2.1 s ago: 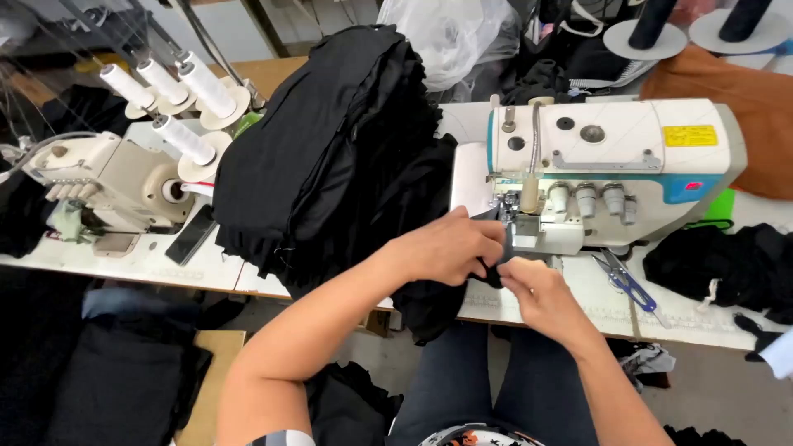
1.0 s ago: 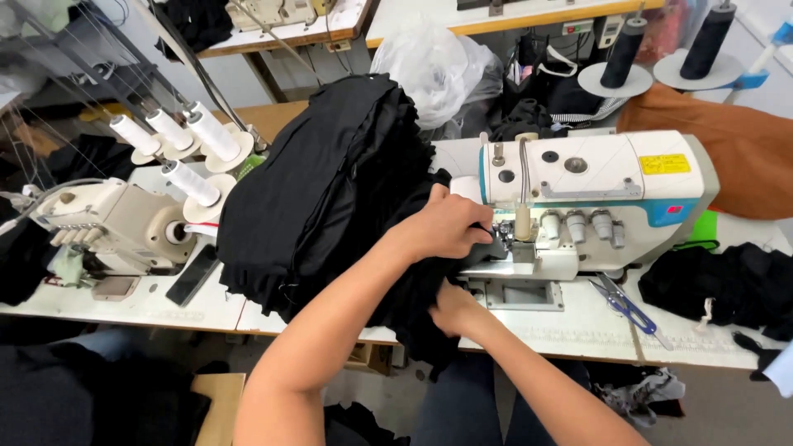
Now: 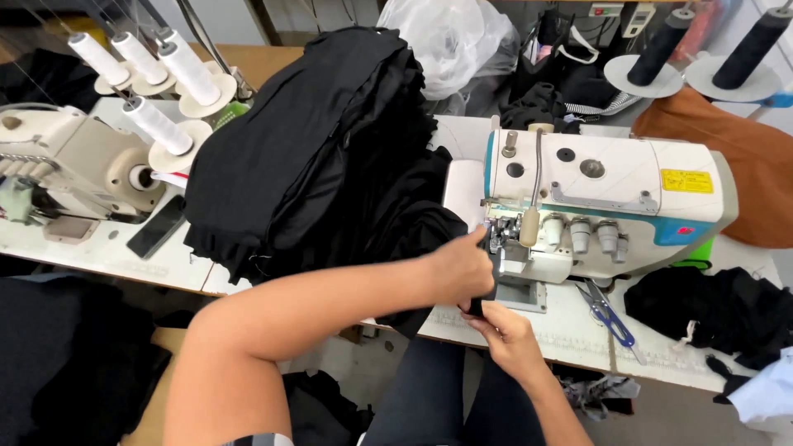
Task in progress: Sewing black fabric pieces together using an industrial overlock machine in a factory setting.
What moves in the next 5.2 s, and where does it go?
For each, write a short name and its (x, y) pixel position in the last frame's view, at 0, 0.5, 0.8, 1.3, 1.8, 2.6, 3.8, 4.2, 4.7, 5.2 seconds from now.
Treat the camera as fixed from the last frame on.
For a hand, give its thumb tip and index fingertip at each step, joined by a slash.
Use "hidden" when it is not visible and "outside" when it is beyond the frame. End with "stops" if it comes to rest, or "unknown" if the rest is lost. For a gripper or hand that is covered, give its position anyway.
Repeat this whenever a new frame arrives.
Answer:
black fabric garment: (424, 235) (430, 235) (417, 233) (412, 238) (410, 254) (414, 254) (400, 244) (393, 242) (376, 271) (421, 161)
blue thread snips: (607, 317) (607, 317) (607, 317) (607, 317) (607, 317) (607, 317) (558, 328) (483, 243) (568, 313) (570, 317)
left hand: (477, 288)/(469, 283) (478, 285)/(472, 300) (476, 279)/(475, 286) (471, 284)/(460, 287) (473, 289)/(476, 286) (475, 257)/(483, 280) (455, 243)/(466, 236) (450, 253)/(457, 246) (298, 266)/(301, 259) (264, 94)/(251, 59)
right hand: (470, 318)/(461, 316) (483, 299)/(475, 300) (478, 297)/(471, 293) (476, 299)/(468, 290) (490, 280)/(479, 284) (575, 321)/(572, 304) (550, 339)/(556, 306) (488, 255)/(491, 236) (567, 315)/(573, 303) (426, 325)/(426, 316)

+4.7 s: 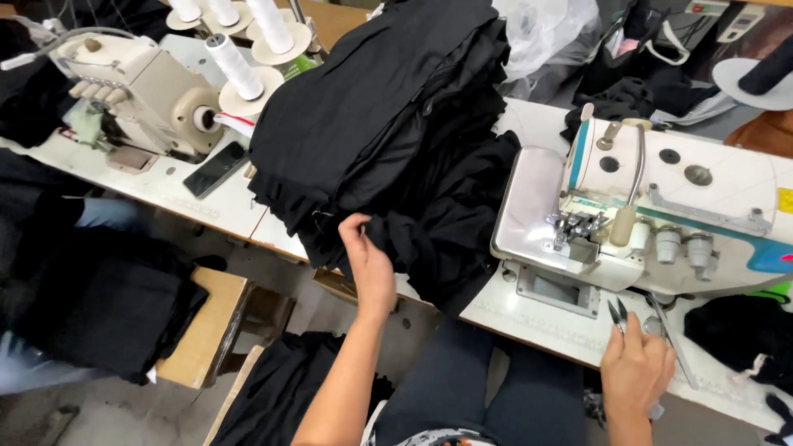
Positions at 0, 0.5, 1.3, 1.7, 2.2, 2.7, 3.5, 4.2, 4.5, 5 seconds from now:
black fabric garment: (444, 248) (528, 129) (482, 299) (473, 228) (462, 214) (457, 227) (464, 235) (449, 230) (455, 228) (456, 231)
left hand: (366, 229)/(370, 223) (426, 35)/outside (455, 315)/(456, 273) (507, 137)/(512, 108) (466, 262)/(464, 248) (508, 279)/(502, 262) (475, 268)/(484, 261) (473, 260)/(472, 258) (485, 270)/(484, 263) (507, 295)/(513, 292)
right hand: (620, 326)/(630, 315) (476, 310)/(478, 302) (544, 377)/(507, 338) (476, 321)/(481, 325) (471, 275)/(473, 269) (515, 279)/(505, 277) (520, 290)/(515, 278) (660, 314)/(663, 305) (791, 358)/outside (733, 319)/(722, 308)

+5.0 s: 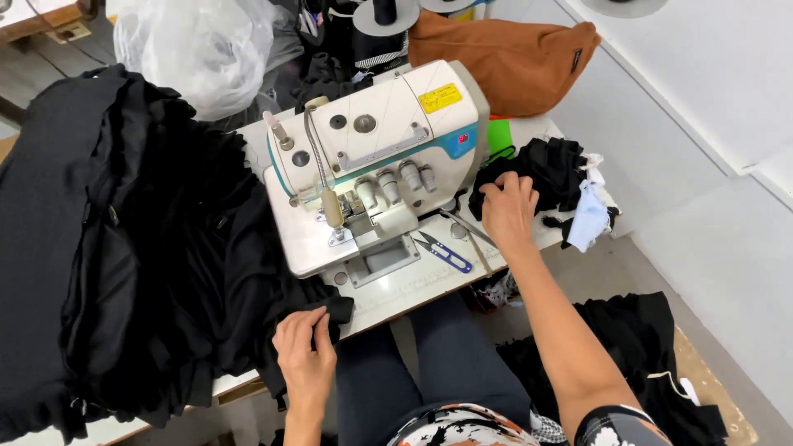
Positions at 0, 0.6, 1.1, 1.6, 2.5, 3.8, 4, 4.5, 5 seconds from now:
black fabric garment: (266, 285) (279, 308) (279, 308) (279, 308) (279, 308) (279, 308) (279, 308) (269, 298) (250, 292)
small black fabric cuff: (498, 177) (407, 315) (366, 323) (348, 336) (348, 318) (347, 361) (342, 363) (334, 330) (312, 302)
left hand: (323, 318)/(325, 312) (409, 329)/(386, 290) (356, 318)/(368, 315) (366, 361)/(328, 318) (320, 343)/(324, 323) (331, 368)/(326, 369) (327, 369)/(320, 363) (320, 325)/(316, 321) (294, 299)/(294, 298)
right hand: (492, 194)/(483, 191) (414, 306)/(408, 303) (382, 319)/(377, 313) (369, 315)/(364, 316) (371, 325)/(345, 335) (356, 348)/(351, 347) (348, 352)/(350, 349) (332, 322)/(335, 312) (317, 295)/(322, 292)

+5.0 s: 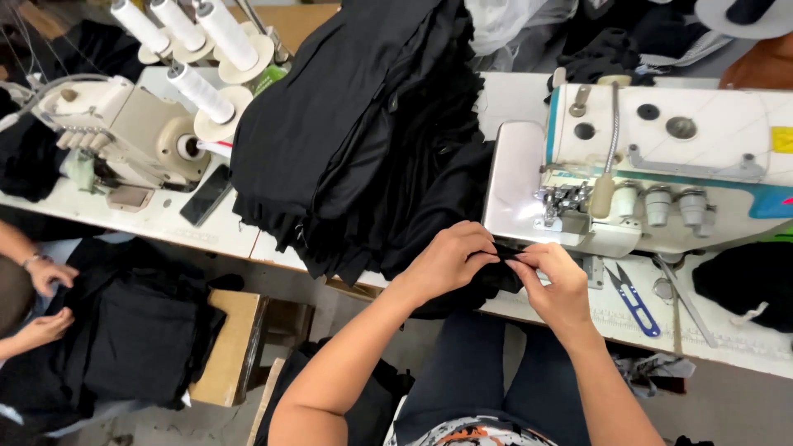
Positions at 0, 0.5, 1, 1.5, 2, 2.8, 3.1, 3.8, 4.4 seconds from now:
black fabric garment: (446, 223) (456, 214) (456, 211) (449, 225) (440, 249) (463, 227) (466, 222) stops
small black fabric cuff: (506, 266) (539, 246) (542, 242) (540, 257) (514, 284) (535, 249) (532, 236) (532, 227) (543, 227)
left hand: (495, 254)/(494, 254) (535, 234)/(542, 231) (534, 231)/(535, 233) (533, 245)/(527, 253) (499, 270)/(507, 266) (536, 220)/(534, 208) (547, 191)/(538, 178) (521, 212)/(534, 216) (503, 238)/(513, 232)
right hand: (509, 262)/(516, 262) (549, 237)/(548, 239) (550, 233)/(553, 237) (546, 249)/(551, 257) (532, 272)/(530, 271) (549, 254)/(549, 256) (550, 229)/(556, 239) (550, 237)/(554, 238) (574, 233)/(564, 246)

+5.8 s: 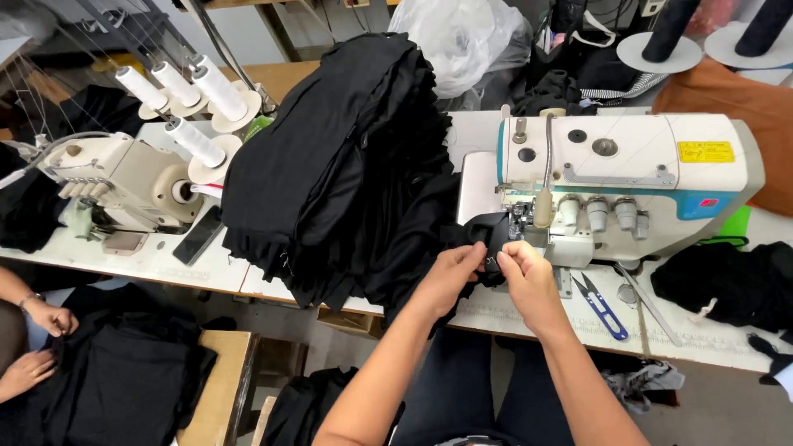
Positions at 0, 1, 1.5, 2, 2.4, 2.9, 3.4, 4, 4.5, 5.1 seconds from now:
black fabric garment: (428, 248) (424, 241) (431, 262) (428, 263) (439, 289) (433, 293) (433, 294) (432, 278) (434, 300) (422, 270)
small black fabric cuff: (493, 245) (502, 241) (505, 253) (505, 251) (520, 257) (503, 236) (502, 237) (506, 245) (507, 252) (498, 233)
left hand: (482, 245)/(489, 255) (490, 244)/(487, 234) (498, 271)/(493, 266) (489, 268)/(490, 259) (479, 258)/(483, 248) (480, 259)/(487, 263) (468, 268)/(475, 256) (503, 310)/(498, 299) (489, 284)/(487, 277) (504, 222)/(495, 225)
right hand: (503, 253)/(496, 261) (493, 278)/(504, 263) (512, 297)/(510, 290) (504, 291)/(508, 288) (537, 282)/(529, 278) (512, 241)/(504, 242) (519, 239)/(506, 243) (517, 302)/(513, 312) (499, 292)/(502, 285) (441, 288)/(451, 281)

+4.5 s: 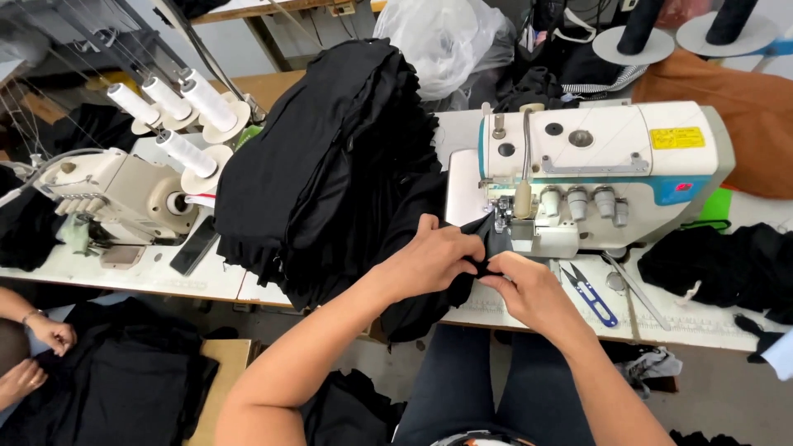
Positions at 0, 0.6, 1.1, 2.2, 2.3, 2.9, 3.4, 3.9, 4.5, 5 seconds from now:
black fabric garment: (424, 291) (412, 264) (416, 255) (428, 234) (424, 230) (417, 235) (420, 242) (424, 245) (423, 236) (414, 238)
blue thread snips: (591, 296) (591, 296) (591, 296) (591, 296) (591, 296) (591, 296) (591, 296) (591, 296) (580, 288) (563, 291)
small black fabric cuff: (492, 240) (481, 222) (476, 222) hidden hidden hidden hidden hidden hidden hidden
left hand: (476, 273)/(473, 266) (486, 211)/(478, 215) (481, 212)/(469, 217) (481, 261)/(472, 269) (473, 243)/(463, 255) (482, 270)/(468, 270) (484, 255)/(482, 263) (489, 253)/(489, 256) (474, 250)/(489, 217) (463, 232)/(475, 228)
right hand: (486, 280)/(489, 273) (433, 282)/(443, 275) (488, 256)/(482, 257) (480, 279)/(474, 280) (485, 278)/(479, 278) (485, 269)/(480, 277) (501, 254)/(488, 261) (521, 267)/(508, 261) (579, 306)/(586, 295) (545, 300)/(561, 278)

